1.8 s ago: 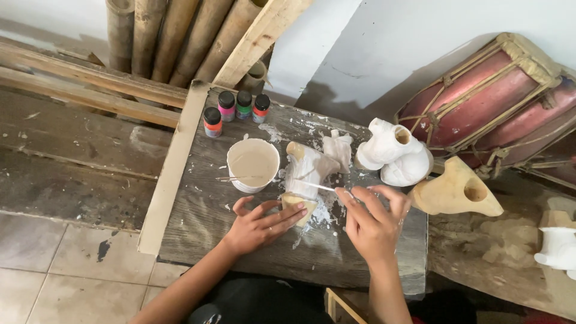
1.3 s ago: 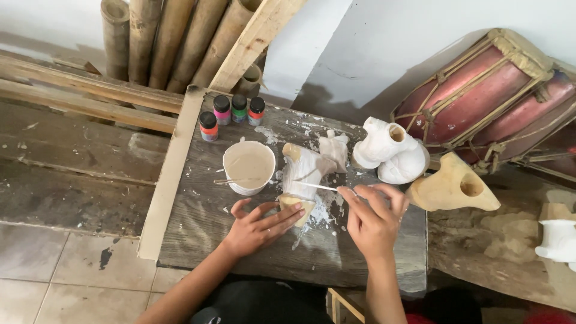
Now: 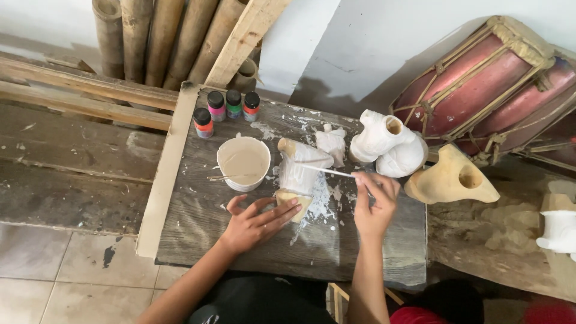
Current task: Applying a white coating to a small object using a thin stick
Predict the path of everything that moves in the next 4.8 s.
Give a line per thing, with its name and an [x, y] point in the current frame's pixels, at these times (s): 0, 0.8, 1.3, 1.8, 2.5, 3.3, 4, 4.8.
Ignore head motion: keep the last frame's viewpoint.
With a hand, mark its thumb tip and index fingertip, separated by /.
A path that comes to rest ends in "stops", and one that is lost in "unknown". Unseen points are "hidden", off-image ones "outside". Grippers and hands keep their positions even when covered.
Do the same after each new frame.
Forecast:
thin white stick: [327, 170] [322, 147] [321, 149] [320, 161] [318, 161] [314, 161] [312, 167] [310, 160]
right hand: [363, 180]/[358, 172] [354, 156]/[348, 151] [355, 158]/[350, 151] [356, 172]/[351, 165] [351, 171]/[345, 166] [351, 175]/[339, 173] [351, 181]/[339, 180] [347, 172]/[335, 175]

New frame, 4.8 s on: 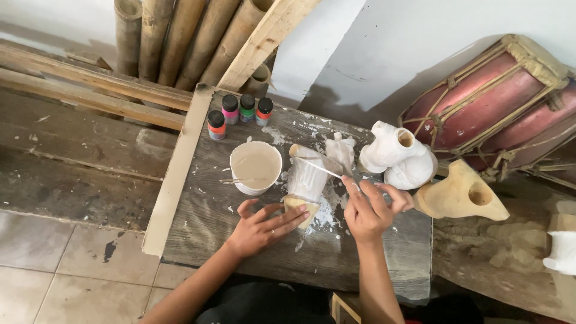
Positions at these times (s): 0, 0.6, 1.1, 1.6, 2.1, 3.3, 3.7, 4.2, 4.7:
thin white stick: [320, 168] [324, 157] [324, 163] [329, 183] [332, 202] [334, 173] [323, 203] [323, 205] [322, 199]
right hand: [357, 182]/[345, 184] [361, 174]/[347, 170] [361, 180]/[348, 175] [362, 201]/[353, 198] [360, 217]/[362, 212] [361, 188]/[359, 181] [354, 215]/[351, 210] [358, 217]/[354, 212] [362, 204]/[347, 202]

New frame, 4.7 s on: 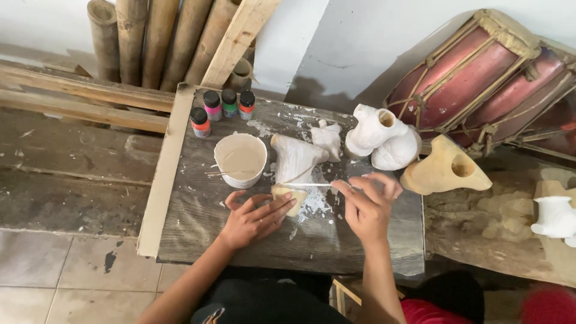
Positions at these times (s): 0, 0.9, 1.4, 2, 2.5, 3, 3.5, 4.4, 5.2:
thin white stick: [309, 184] [308, 186] [317, 159] [322, 159] [330, 167] [334, 176] [324, 174] [244, 149] [252, 151]
small torso figure, partly coated white with a tan base: [293, 169] [294, 170] [291, 170] [291, 169] [290, 169] [287, 169] [282, 168] [281, 177] [281, 183]
right hand: [348, 186]/[333, 185] [343, 186]/[335, 188] [350, 169]/[343, 162] [351, 169]/[347, 164] [355, 178]/[353, 171] [360, 189]/[360, 184] [352, 183]/[349, 178] [272, 139]/[263, 146] [266, 148]/[264, 158]

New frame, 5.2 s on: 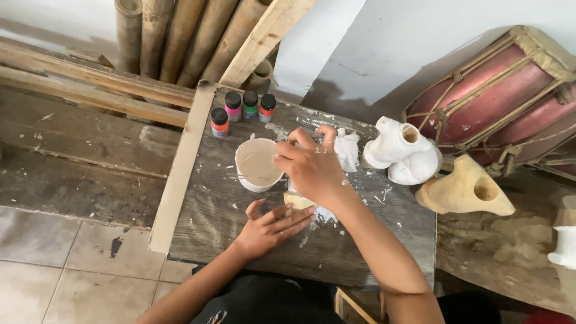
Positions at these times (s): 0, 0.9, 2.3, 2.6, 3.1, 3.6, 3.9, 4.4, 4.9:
thin white stick: [272, 157] [333, 164] [323, 176] [324, 173] [331, 158] [329, 156] [328, 159] [335, 160] [337, 169]
small torso figure, partly coated white with a tan base: [297, 191] [307, 177] stops
right hand: [286, 156]/[283, 165] [364, 169]/[357, 163] [363, 176]/[350, 173] [361, 174]/[348, 174] [363, 161]/[353, 157] [369, 164]/[350, 156] [367, 166]/[350, 162] [368, 167]/[358, 161] [372, 177]/[364, 169]

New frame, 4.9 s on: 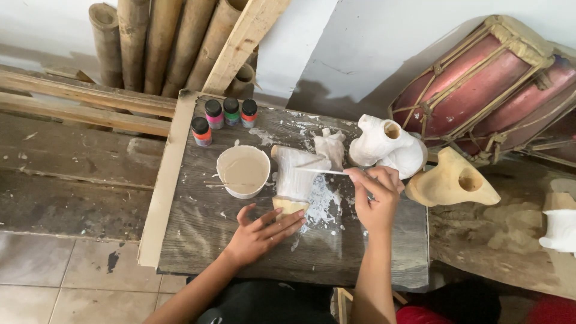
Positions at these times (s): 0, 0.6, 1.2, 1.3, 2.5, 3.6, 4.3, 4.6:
thin white stick: [322, 171] [322, 185] [327, 184] [336, 170] [340, 173] [237, 163] [299, 162] [330, 181]
small torso figure, partly coated white with a tan base: [295, 179] [295, 180] [294, 180] [292, 181] [290, 180] [282, 200] [290, 181] [289, 180]
right hand: [357, 177]/[349, 170] [356, 182]/[351, 178] [360, 184]/[357, 180] [365, 179]/[362, 173] [368, 180]/[366, 173] [256, 157]/[256, 166] [339, 157]/[329, 152] [366, 187]/[361, 181]

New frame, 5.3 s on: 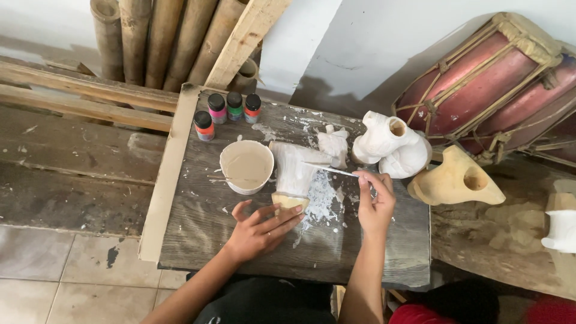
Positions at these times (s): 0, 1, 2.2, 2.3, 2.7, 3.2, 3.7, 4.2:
thin white stick: [333, 170] [325, 181] [330, 172] [327, 163] [318, 192] [317, 185] [329, 173] [330, 166]
right hand: [361, 176]/[358, 173] [358, 187]/[351, 180] [358, 178]/[352, 173] [357, 170]/[352, 165] [350, 194]/[342, 190] [351, 188]/[343, 185] [358, 178]/[351, 174] [359, 172]/[354, 168]

